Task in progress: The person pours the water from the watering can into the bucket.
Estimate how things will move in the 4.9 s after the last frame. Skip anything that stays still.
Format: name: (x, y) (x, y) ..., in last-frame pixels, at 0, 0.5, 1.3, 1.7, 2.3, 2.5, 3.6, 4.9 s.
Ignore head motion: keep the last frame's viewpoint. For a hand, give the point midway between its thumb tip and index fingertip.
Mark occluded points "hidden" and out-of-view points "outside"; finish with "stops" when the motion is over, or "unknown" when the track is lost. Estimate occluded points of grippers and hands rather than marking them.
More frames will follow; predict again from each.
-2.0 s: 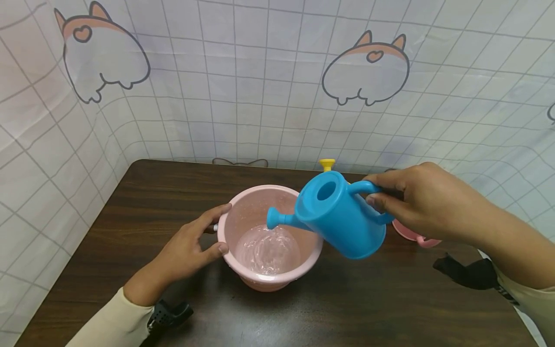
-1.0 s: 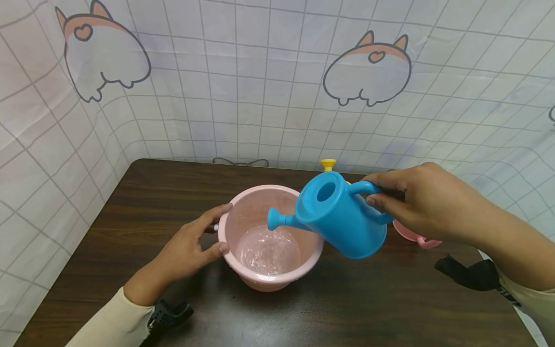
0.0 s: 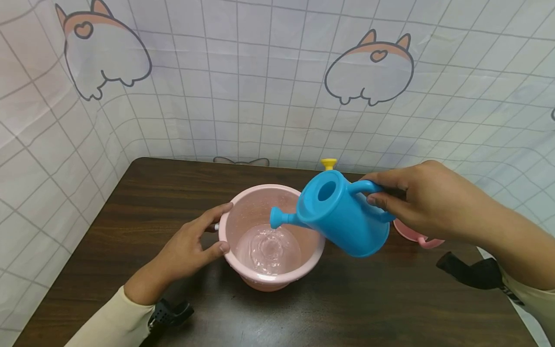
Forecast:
blue watering can: (343, 214) (344, 213) (342, 214) (341, 213) (340, 212) (339, 213) (333, 213) (326, 212)
right hand: (362, 193) (361, 192) (355, 192) (349, 190) (346, 187) (344, 187) (331, 190) (313, 185)

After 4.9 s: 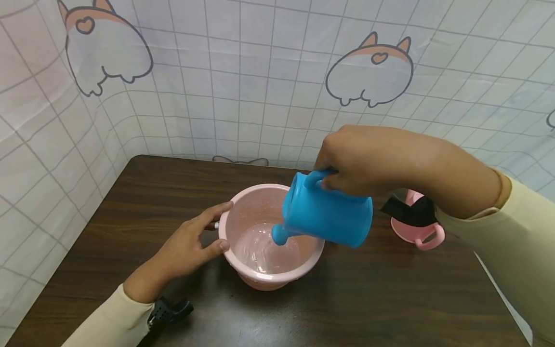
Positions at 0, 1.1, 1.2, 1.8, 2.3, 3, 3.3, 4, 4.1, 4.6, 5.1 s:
blue watering can: (327, 211) (344, 215) (345, 217) (350, 220) (355, 220) (370, 208) (386, 197) (393, 193) (391, 195) (382, 203) (377, 206)
right hand: (314, 184) (355, 194) (359, 197) (385, 210) (392, 220) (402, 218) (414, 210) (410, 205) (407, 206) (395, 212) (387, 216)

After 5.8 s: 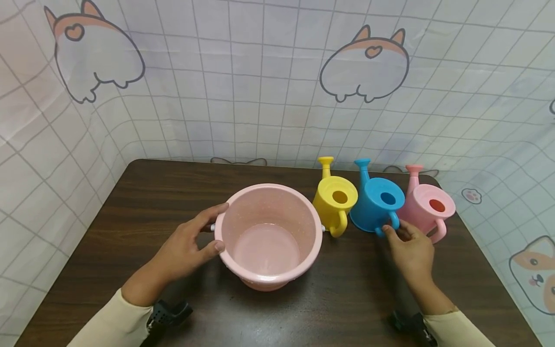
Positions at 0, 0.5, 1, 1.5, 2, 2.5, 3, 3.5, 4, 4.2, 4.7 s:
pink watering can: (426, 210) (426, 210) (426, 210) (424, 210) (425, 209) (436, 200) (446, 188) (431, 188) (413, 192) (404, 194) (382, 201)
right hand: (387, 219) (435, 215) (433, 225) (429, 229) (431, 229) (449, 220) (467, 209) (461, 204) (448, 209) (443, 210) (425, 213)

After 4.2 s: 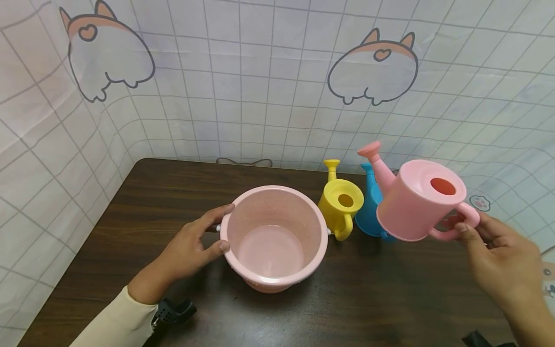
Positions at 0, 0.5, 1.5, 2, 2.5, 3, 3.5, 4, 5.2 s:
pink watering can: (420, 200) (402, 207) (375, 221) (366, 225) (366, 222) (365, 219) (363, 217) stops
right hand: (451, 215) (433, 218) (407, 228) (400, 226) (399, 221) (398, 215) (393, 209) (390, 205) (390, 203)

